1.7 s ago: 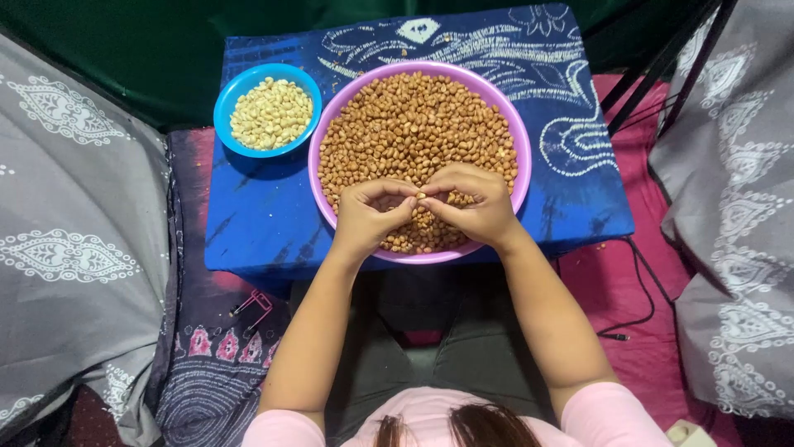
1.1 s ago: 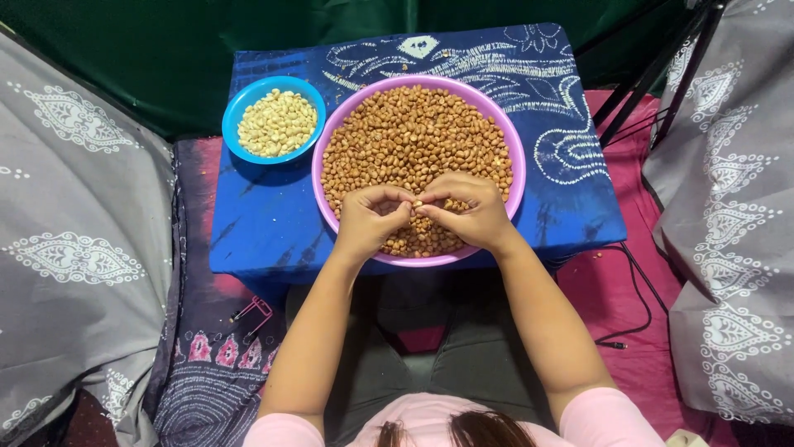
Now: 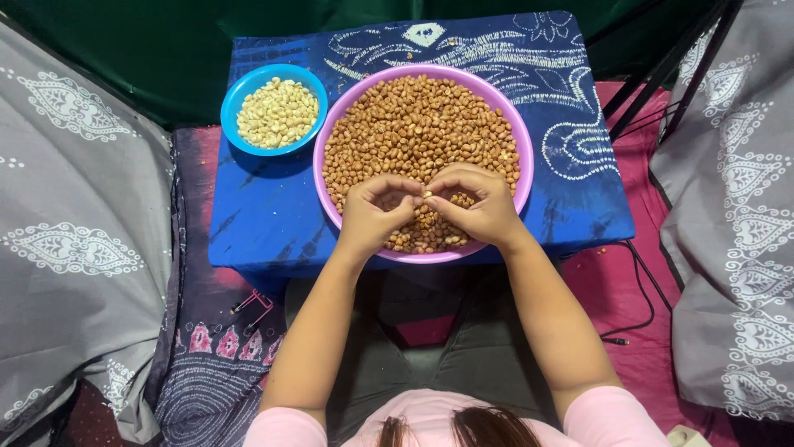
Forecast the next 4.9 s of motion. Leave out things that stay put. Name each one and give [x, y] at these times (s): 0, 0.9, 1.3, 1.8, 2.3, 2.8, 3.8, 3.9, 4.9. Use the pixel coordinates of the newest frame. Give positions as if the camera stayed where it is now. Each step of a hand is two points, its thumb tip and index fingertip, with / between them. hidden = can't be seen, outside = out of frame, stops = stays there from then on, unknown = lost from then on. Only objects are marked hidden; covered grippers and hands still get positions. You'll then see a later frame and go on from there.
right hand: [430, 198]/[430, 191] [429, 193]/[425, 187] [432, 196]/[428, 193] [431, 200]/[427, 192] [429, 199]/[430, 189] [432, 196]/[429, 194] [430, 191]/[463, 207] [430, 192]/[463, 209] [431, 187]/[450, 198]

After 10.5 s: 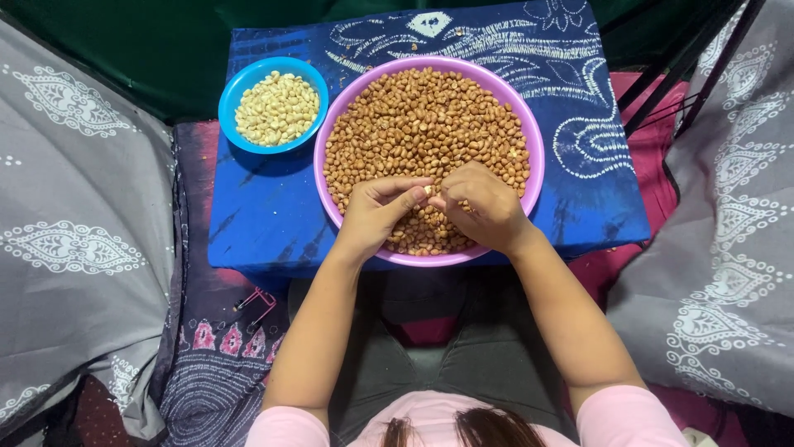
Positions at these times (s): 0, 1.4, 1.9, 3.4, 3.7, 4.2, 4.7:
left hand: [422, 192]/[427, 180] [429, 200]/[430, 187] [427, 200]/[425, 178] [424, 203]/[421, 195] stops

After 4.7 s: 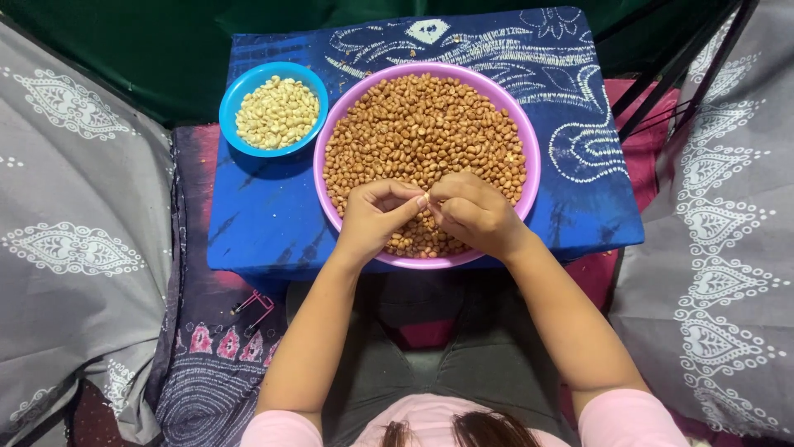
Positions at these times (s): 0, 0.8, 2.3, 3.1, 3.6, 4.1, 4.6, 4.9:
peanut: [427, 196] [427, 195] [431, 196] [443, 200] [442, 207] [440, 198] stops
left hand: [422, 204]/[420, 196] [424, 202]/[421, 195] [426, 203]/[424, 192] [434, 205]/[439, 201] [429, 204]/[437, 208] [436, 204]/[435, 199] stops
right hand: [427, 200]/[454, 217] [430, 199]/[455, 218] [432, 200]/[436, 200] [445, 209]/[465, 185] [440, 216]/[458, 198] [442, 209]/[449, 198] [444, 202]/[449, 193] [441, 200]/[450, 193]

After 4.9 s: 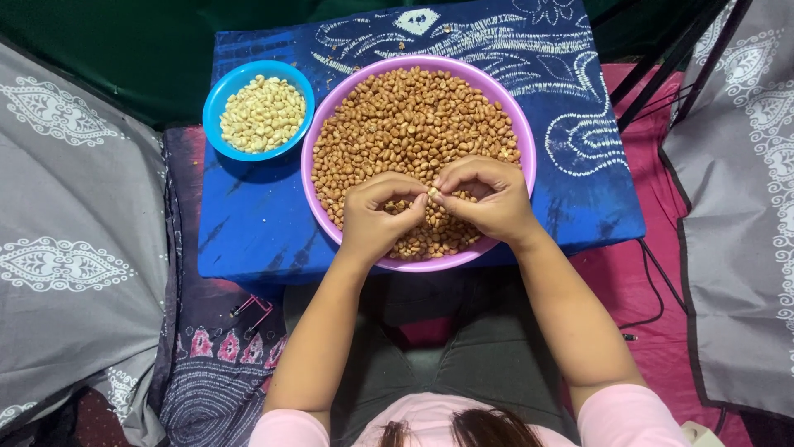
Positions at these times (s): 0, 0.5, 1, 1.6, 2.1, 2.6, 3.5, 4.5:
peanut: [432, 191] [429, 192] [432, 190] [427, 191] [423, 197] stops
right hand: [435, 198]/[444, 190] [433, 197]/[438, 190] [434, 195]/[445, 188] [430, 198]/[439, 194] [430, 201]/[452, 190] [427, 202]/[453, 198] [424, 198]/[450, 211] [425, 203]/[430, 205]

